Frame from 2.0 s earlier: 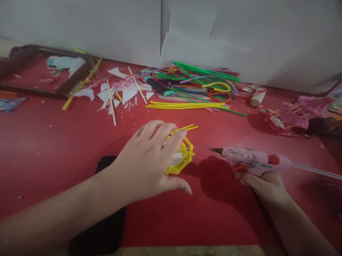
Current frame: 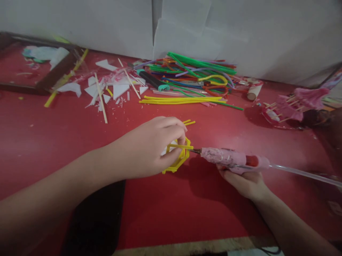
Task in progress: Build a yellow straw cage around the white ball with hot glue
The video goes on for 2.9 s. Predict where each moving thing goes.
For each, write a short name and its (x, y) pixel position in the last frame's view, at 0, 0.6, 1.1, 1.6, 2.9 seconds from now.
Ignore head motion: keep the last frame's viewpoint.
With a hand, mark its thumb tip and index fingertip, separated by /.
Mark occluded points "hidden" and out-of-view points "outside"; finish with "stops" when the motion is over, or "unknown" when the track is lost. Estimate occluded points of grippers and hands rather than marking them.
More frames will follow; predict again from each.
pink hot glue gun: (233, 160) (233, 160) (233, 161) (231, 161) (237, 154)
left hand: (181, 147)/(180, 149) (181, 147)/(180, 149) (179, 147)/(179, 149) (179, 149)/(180, 151) (182, 156)/(187, 147)
right hand: (220, 171)/(216, 168) (222, 170)/(213, 166) (223, 170)/(216, 169) (223, 171)/(213, 169) (226, 165)/(221, 168)

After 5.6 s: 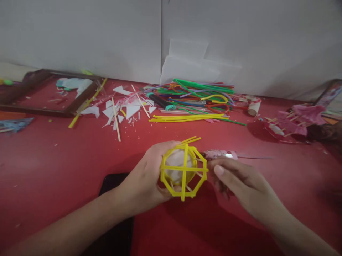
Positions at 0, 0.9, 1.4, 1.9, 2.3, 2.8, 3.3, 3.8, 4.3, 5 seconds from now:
yellow straw cage with white ball: (183, 171) (188, 181) (190, 183) (190, 182) (187, 175) (189, 183) (190, 185) (192, 184) (194, 180) (197, 184)
left hand: (190, 191)/(181, 147) (172, 170)/(163, 182) (175, 175)/(164, 188) (176, 175)/(163, 185) (170, 158)/(166, 170) (174, 160)/(161, 150) (187, 192)/(178, 160) (177, 199)/(187, 190) (179, 210)/(208, 225) (182, 205)/(196, 200)
right hand: (213, 165)/(207, 172) (203, 174)/(209, 189) (204, 173)/(213, 187) (207, 173)/(214, 187) (206, 186)/(223, 201) (211, 193)/(217, 208) (211, 183)/(205, 173) (207, 196)/(201, 188) (206, 195)/(202, 198) (210, 195)/(208, 187)

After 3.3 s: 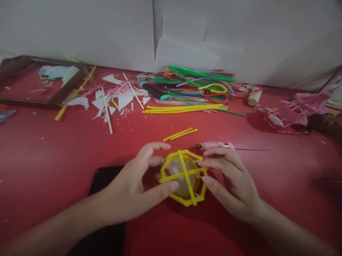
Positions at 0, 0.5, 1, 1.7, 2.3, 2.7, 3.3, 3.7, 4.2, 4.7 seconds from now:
yellow straw cage with white ball: (183, 178) (185, 177) (187, 173) (189, 177) (184, 172) (184, 172) (182, 171) stops
left hand: (179, 185)/(171, 153) (169, 191)/(179, 183) (170, 204)/(198, 219) (173, 198)/(187, 194) (167, 177)/(173, 153) (156, 158)/(154, 167) (181, 196)/(173, 147) (182, 195)/(174, 149) (172, 192)/(183, 189) (175, 200)/(182, 200)
right hand: (205, 175)/(199, 165) (201, 188)/(194, 181) (199, 188)/(195, 190) (203, 187)/(201, 180) (234, 165)/(229, 169) (220, 164)/(221, 171) (204, 167)/(206, 179) (215, 162)/(220, 181) (206, 183)/(196, 179) (189, 198)/(186, 196)

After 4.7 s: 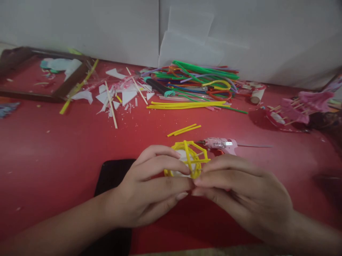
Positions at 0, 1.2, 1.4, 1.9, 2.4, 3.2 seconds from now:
left hand: (183, 190)/(189, 190) (178, 185)/(184, 189) (176, 183)/(186, 186) (157, 141)/(167, 143) (162, 148)/(168, 142) (179, 180)/(178, 139)
right hand: (197, 187)/(194, 186) (196, 177)/(189, 184) (198, 175)/(191, 188) (164, 86)/(171, 96) (137, 89)/(134, 88) (151, 91)/(150, 91)

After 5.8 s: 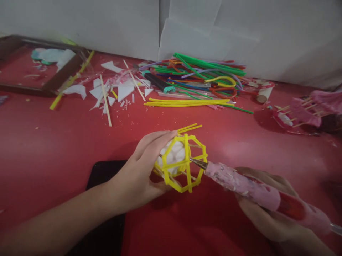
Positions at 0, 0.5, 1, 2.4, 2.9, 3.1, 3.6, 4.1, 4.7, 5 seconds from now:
yellow straw cage with white ball: (181, 163) (180, 162) (180, 162) (180, 163) (182, 166) (185, 178) stops
pink hot glue gun: (259, 195) (257, 196) (256, 196) (256, 194) (257, 156) (242, 143) (231, 142) (226, 141) (230, 142) (230, 142)
short yellow straw piece: (190, 129) (190, 129) (190, 129) (190, 129) (190, 129) (190, 129) (190, 129) (188, 132) (205, 145) (204, 159)
left hand: (180, 181)/(177, 135) (173, 175)/(179, 135) (172, 176)/(179, 135) (171, 173)/(178, 138) (182, 186)/(172, 130) (186, 215)/(177, 139) (169, 136)/(166, 130) (168, 124)/(169, 128) (171, 136)/(178, 141) (172, 151)/(172, 153)
right hand: (234, 185)/(221, 184) (234, 187)/(228, 195) (234, 188)/(231, 196) (236, 187)/(242, 197) (235, 165)/(234, 170) (230, 153)/(239, 168) (225, 152)/(247, 168) (227, 147)/(242, 164) (225, 148)/(222, 149) (230, 165)/(227, 166)

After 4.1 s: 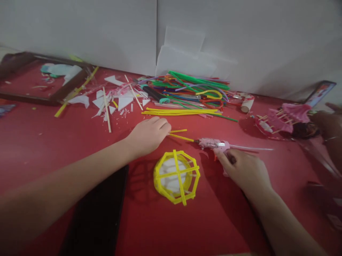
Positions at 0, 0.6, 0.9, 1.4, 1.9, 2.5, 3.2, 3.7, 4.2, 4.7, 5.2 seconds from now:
short yellow straw piece: (180, 137) (189, 145) (188, 156) (182, 165) (180, 169) (180, 171) (179, 171) stops
left hand: (164, 131)/(165, 135) (164, 140)/(170, 145) (165, 152)/(165, 154) (158, 151)/(160, 157) (155, 154)/(157, 160) (157, 155)/(158, 160) (156, 155)/(158, 162) (155, 156)/(158, 162) (156, 156)/(158, 163) (150, 162)/(151, 162) (158, 178)/(171, 159)
right hand: (216, 152)/(230, 167) (209, 150)/(207, 151) (214, 164)/(211, 165) (206, 177)/(205, 180) (203, 183)/(202, 188) (203, 183)/(203, 190) (202, 181)/(203, 191) (202, 182)/(203, 192) (201, 181)/(202, 192) (206, 179)/(201, 179) (200, 192)/(189, 178)

